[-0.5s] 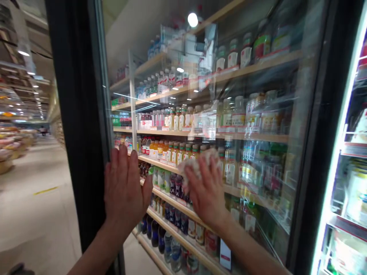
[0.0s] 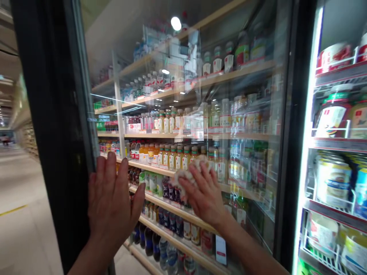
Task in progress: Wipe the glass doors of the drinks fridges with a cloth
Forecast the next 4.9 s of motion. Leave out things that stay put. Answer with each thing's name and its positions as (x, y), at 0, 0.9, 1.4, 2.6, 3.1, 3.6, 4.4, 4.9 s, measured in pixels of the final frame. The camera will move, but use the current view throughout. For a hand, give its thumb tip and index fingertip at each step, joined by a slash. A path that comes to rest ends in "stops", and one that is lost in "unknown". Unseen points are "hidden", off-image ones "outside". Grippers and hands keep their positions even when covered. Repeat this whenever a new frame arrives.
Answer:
crumpled off-white cloth: (190, 173) (209, 188) (216, 196) (187, 180) (186, 157) (210, 143) (202, 143) (206, 136)
black-framed glass fridge door: (181, 137) (182, 142) (183, 145) (189, 143) (187, 138) (188, 139) (181, 133) (189, 136)
left hand: (143, 184)/(127, 159) (149, 184)/(129, 159) (145, 185)/(127, 159) (145, 185)/(133, 162) (143, 184)/(132, 161) (144, 183)/(132, 160) (145, 183)/(132, 161) (152, 177)/(143, 154)
right hand: (196, 185)/(186, 172) (209, 201)/(201, 190) (213, 209)/(209, 196) (187, 195)/(178, 185) (188, 173)/(179, 159) (204, 157)/(201, 141) (197, 158)/(195, 141) (194, 153)/(192, 134)

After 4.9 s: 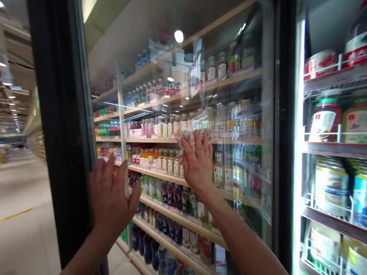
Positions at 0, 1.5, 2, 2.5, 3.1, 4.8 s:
crumpled off-white cloth: (194, 141) hidden (119, 125) (88, 150) hidden hidden
black-framed glass fridge door: (178, 141) hidden (185, 170) (190, 182) hidden hidden

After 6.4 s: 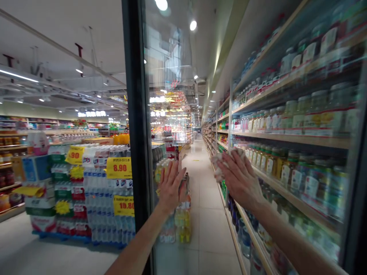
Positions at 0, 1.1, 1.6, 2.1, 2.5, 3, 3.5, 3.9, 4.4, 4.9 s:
crumpled off-white cloth: (227, 162) (240, 139) (219, 141) (228, 137) (239, 144) (224, 117) (176, 122) (173, 145) (175, 153) (189, 196)
black-framed glass fridge door: (244, 149) (245, 143) (249, 137) (248, 137) (240, 140) (242, 140) (236, 146) (230, 152) (228, 154) (228, 156)
left hand: (183, 182)/(186, 169) (266, 156)/(264, 137) (222, 145)/(229, 129) (227, 142)/(234, 126) (235, 149)/(246, 139) (223, 122)/(232, 109) (193, 143)/(198, 126) (190, 167)/(196, 152) (187, 179)/(196, 166) (185, 201)/(198, 198)
right hand: (239, 166)/(232, 150) (274, 160)/(281, 134) (257, 166)/(266, 144) (257, 164)/(264, 143) (254, 163)/(260, 142) (252, 163)/(254, 144) (245, 160)/(245, 143) (244, 160)/(242, 144) stops

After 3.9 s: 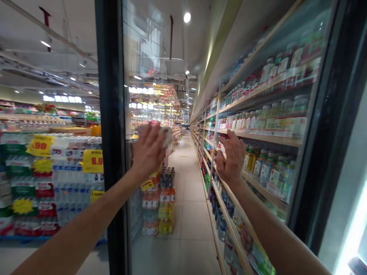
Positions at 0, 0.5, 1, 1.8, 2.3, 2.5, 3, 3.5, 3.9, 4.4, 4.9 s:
crumpled off-white cloth: (158, 136) (159, 144) (171, 184) (173, 141) (189, 141) (204, 151) (229, 164) (253, 159) (280, 153) (182, 183) (188, 207)
black-framed glass fridge door: (209, 145) (208, 147) (207, 149) (202, 145) (194, 142) (190, 141) (183, 142) (182, 148) (177, 149) (167, 147) (182, 142)
left hand: (173, 158)/(179, 144) (170, 169)/(178, 157) (167, 189)/(179, 186) (175, 156)/(183, 146) (186, 168)/(190, 149) (173, 173)/(173, 155) (168, 171)/(168, 156) (169, 175)/(168, 157) (168, 175)/(168, 159) (165, 174)/(164, 159) (163, 201)/(164, 189)
right hand: (220, 152)/(219, 139) (220, 152)/(219, 139) (222, 152)/(221, 139) (226, 155)/(226, 139) (181, 162)/(179, 149) (209, 158)/(207, 149) (212, 176)/(213, 162) (243, 170)/(249, 158) (280, 152)/(291, 148) (189, 189)/(183, 179) (197, 210)/(189, 202)

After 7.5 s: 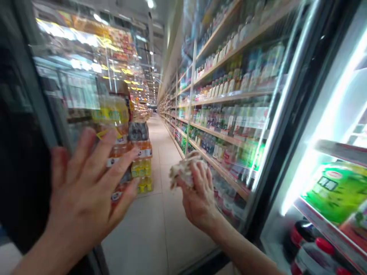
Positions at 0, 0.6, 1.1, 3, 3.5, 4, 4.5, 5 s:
crumpled off-white cloth: (189, 173) (255, 117) (286, 158) hidden (160, 171) (164, 183) (228, 148) (256, 130)
black-framed glass fridge door: (163, 92) outside hidden hidden (189, 114) (210, 74) (216, 26) (213, 50)
left hand: (138, 176)/(136, 150) (97, 232)/(113, 187) (121, 271)/(134, 221) unknown
right hand: (201, 179)/(194, 165) (218, 149)/(225, 119) (246, 176)/(253, 146) unknown

